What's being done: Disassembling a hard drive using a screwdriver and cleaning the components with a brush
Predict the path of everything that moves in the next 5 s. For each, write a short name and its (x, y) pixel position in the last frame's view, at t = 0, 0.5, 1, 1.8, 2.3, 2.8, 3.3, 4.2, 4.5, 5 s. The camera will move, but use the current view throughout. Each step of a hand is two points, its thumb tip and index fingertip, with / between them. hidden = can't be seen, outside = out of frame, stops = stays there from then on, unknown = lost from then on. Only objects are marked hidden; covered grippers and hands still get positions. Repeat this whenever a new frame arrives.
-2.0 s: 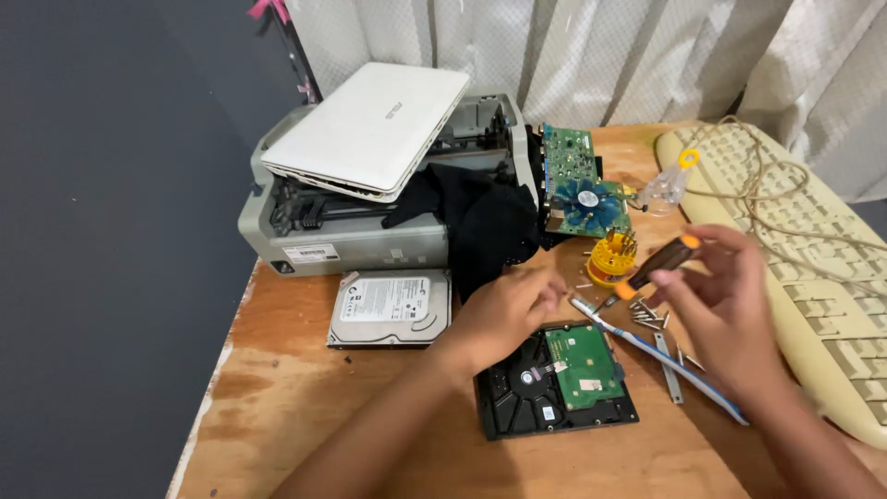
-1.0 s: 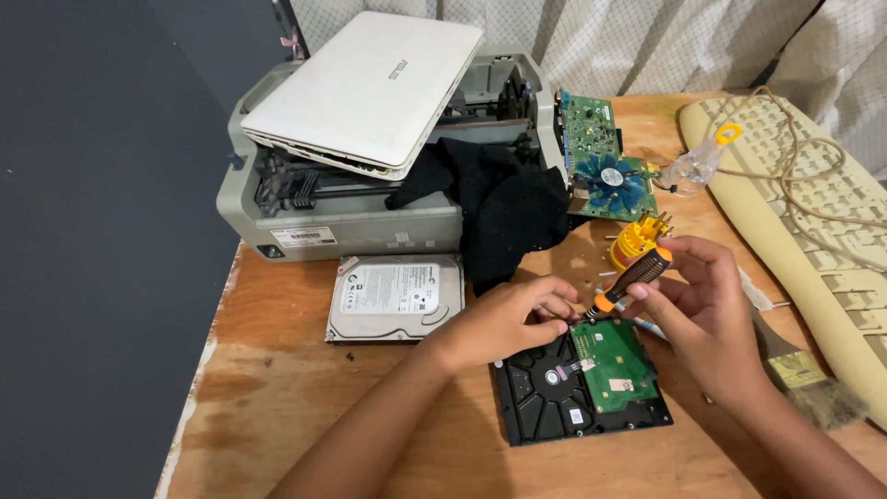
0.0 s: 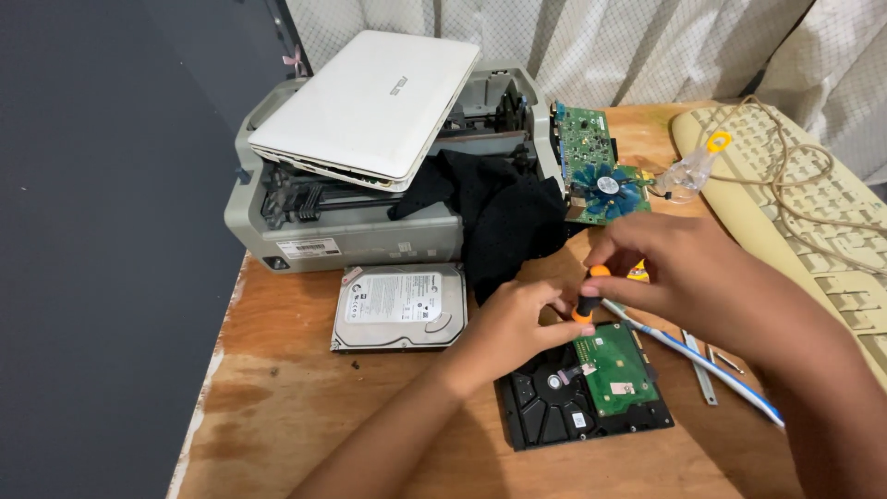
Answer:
orange and black screwdriver: (589, 298) (593, 294) (595, 288) (596, 295) (596, 289) (651, 264) (821, 224) (643, 296) (630, 304) (631, 305)
left hand: (592, 334)/(574, 315) (592, 328)/(583, 303) (588, 316)/(590, 293) (599, 334)/(586, 289) (592, 327)/(572, 297) (570, 337)/(579, 303) (578, 296)/(580, 285) (580, 349)/(581, 330) (579, 353)/(579, 337) (577, 353)/(575, 340)
right hand: (589, 287)/(596, 279) (613, 289)/(583, 287) (592, 316)/(566, 281) (590, 301)/(570, 282) (595, 301)/(570, 285) (666, 280)/(639, 241) (851, 246)/(842, 175) (647, 290)/(660, 261) (638, 294)/(645, 268) (643, 297)/(648, 265)

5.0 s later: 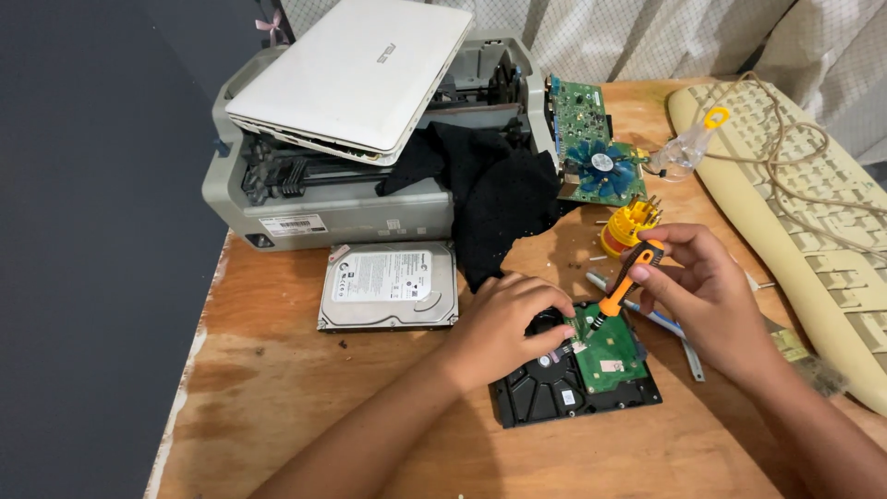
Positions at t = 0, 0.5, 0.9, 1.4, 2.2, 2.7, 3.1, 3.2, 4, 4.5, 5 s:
orange and black screwdriver: (625, 281) (612, 311) (607, 304) (601, 309) (603, 314) (607, 308) (607, 304) (608, 306) (641, 275) (698, 224) (727, 206)
left hand: (570, 330)/(568, 317) (593, 336)/(603, 296) (611, 335)/(610, 300) (610, 343)/(586, 309) (606, 345)/(602, 304) (609, 340)/(590, 305) (595, 337)/(597, 295) (603, 342)/(593, 296) (583, 347)/(583, 341) (596, 336)/(587, 321) (584, 266)/(596, 265)
right hand: (638, 273)/(644, 242) (629, 324)/(608, 286) (631, 305)/(601, 270) (623, 305)/(592, 278) (628, 314)/(593, 251) (632, 294)/(604, 287) (626, 301)/(608, 276) (624, 306)/(609, 281) (642, 295)/(637, 237) (703, 236)/(729, 178) (720, 223)/(755, 164)

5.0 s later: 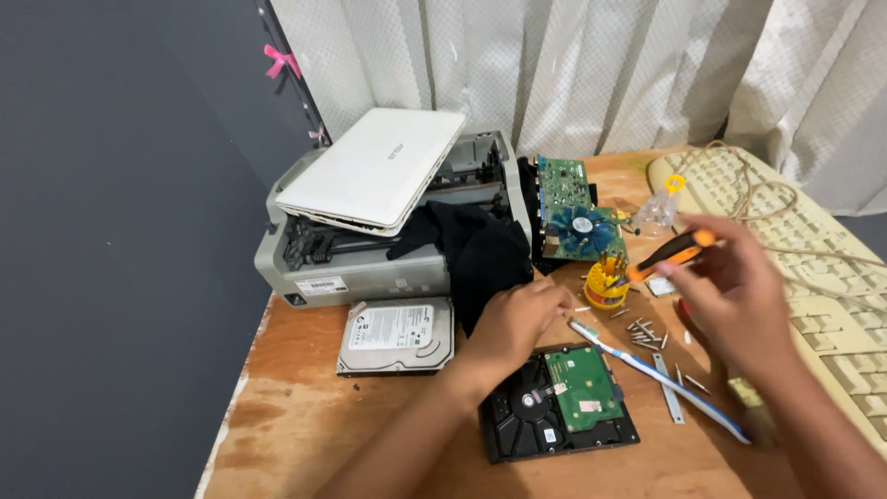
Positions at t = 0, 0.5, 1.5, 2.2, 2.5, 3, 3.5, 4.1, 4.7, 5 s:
orange and black screwdriver: (665, 258) (640, 328) (629, 353) (635, 365) (636, 363) (637, 362) (638, 367) (631, 363) stops
left hand: (559, 314)/(571, 313) (577, 383)/(587, 380) (579, 390)/(589, 381) (618, 389)/(614, 361) (617, 385)/(622, 359) (619, 387)/(624, 364) (623, 396)/(621, 361) (615, 386)/(618, 350) (622, 394)/(619, 349) (622, 394)/(615, 344)
right hand: (660, 272)/(682, 223) (640, 330)/(647, 289) (642, 366)/(636, 322) (648, 381)/(638, 334) (653, 379)/(646, 337) (653, 379)/(646, 337) (651, 379)/(648, 347) (655, 368)/(633, 338) (651, 369)/(620, 344) (650, 369)/(633, 345)

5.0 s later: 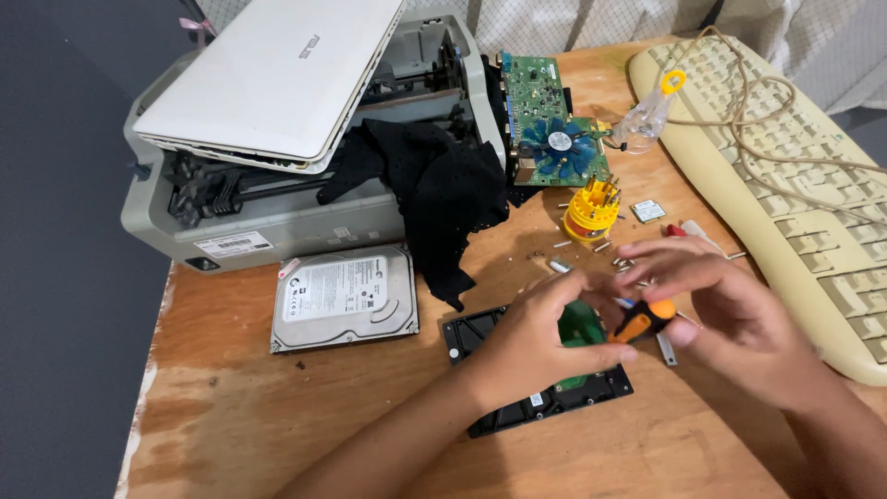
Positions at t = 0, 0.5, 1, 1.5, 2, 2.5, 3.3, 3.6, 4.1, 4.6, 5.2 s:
orange and black screwdriver: (642, 322) (642, 318) (641, 321) (631, 305) (689, 248) (716, 231) (628, 277) (622, 284) (613, 320) (617, 337) (625, 329)
left hand: (631, 354)/(620, 293) (632, 354)/(622, 284) (622, 344)/(625, 290) (624, 350)/(606, 270) (602, 351)/(603, 342) (578, 254)/(572, 245) (550, 334)/(556, 327) (552, 338)/(554, 328) (573, 352)/(596, 305) (609, 360)/(611, 309) (617, 366)/(603, 297)
right hand: (671, 327)/(648, 299) (665, 320)/(625, 292) (670, 325)/(634, 296) (647, 317)/(640, 266) (704, 257)/(718, 205) (734, 238)/(754, 188) (641, 282)/(659, 230) (631, 283)/(636, 235) (630, 337)/(627, 295) (644, 345)/(616, 319) (631, 348)/(646, 311)

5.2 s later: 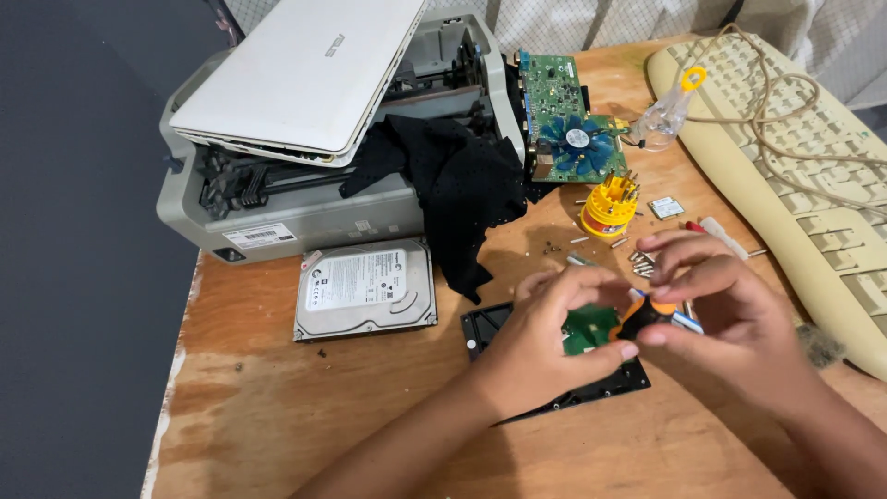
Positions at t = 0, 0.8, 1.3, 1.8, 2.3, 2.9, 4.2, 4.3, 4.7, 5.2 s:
orange and black screwdriver: (642, 319) (642, 320) (636, 314) (635, 315) (639, 319) (617, 310) (693, 250) (704, 246) (731, 242) (745, 237)
left hand: (633, 355)/(620, 287) (639, 352)/(617, 313) (629, 346)/(624, 293) (626, 347)/(615, 300) (626, 348)/(617, 311) (628, 344)/(612, 282) (600, 352)/(594, 347) (601, 348)/(590, 341) (564, 253)/(576, 248) (572, 234)/(571, 245)
right hand: (648, 337)/(663, 300) (661, 342)/(654, 290) (667, 320)/(664, 284) (657, 326)/(657, 300) (641, 330)/(610, 282) (641, 323)/(624, 283) (677, 258)/(736, 219) (686, 251)/(750, 213) (711, 250)/(789, 209) (728, 244)/(812, 202)

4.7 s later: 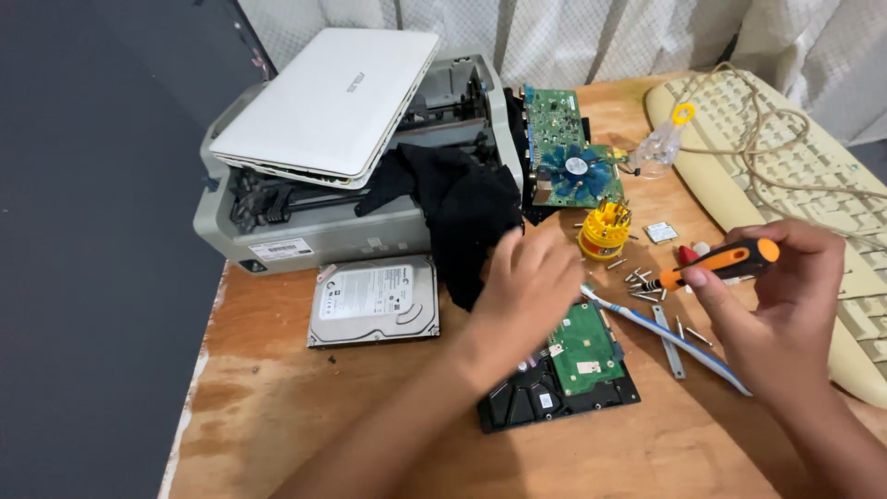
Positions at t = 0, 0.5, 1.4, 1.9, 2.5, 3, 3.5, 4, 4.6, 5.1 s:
orange and black screwdriver: (714, 265) (726, 260) (603, 327) (602, 366) (595, 352) (595, 344) (587, 351) (594, 350) (605, 322) (613, 329)
left hand: (562, 272)/(573, 268) (568, 255)/(568, 265) (558, 355)/(561, 331) (583, 400)/(583, 366) (590, 388)/(591, 334) (588, 380)/(584, 301) (578, 380)/(577, 286) (594, 385)/(585, 286) (573, 371)/(562, 335) (570, 395)/(561, 389)
right hand: (696, 272)/(765, 236) (711, 267)/(784, 229) (602, 359)/(636, 295) (594, 392)/(615, 339) (617, 361)/(601, 333) (609, 356)/(597, 321) (596, 366)/(592, 323) (601, 379)/(599, 326) (616, 335)/(606, 274) (630, 345)/(617, 287)

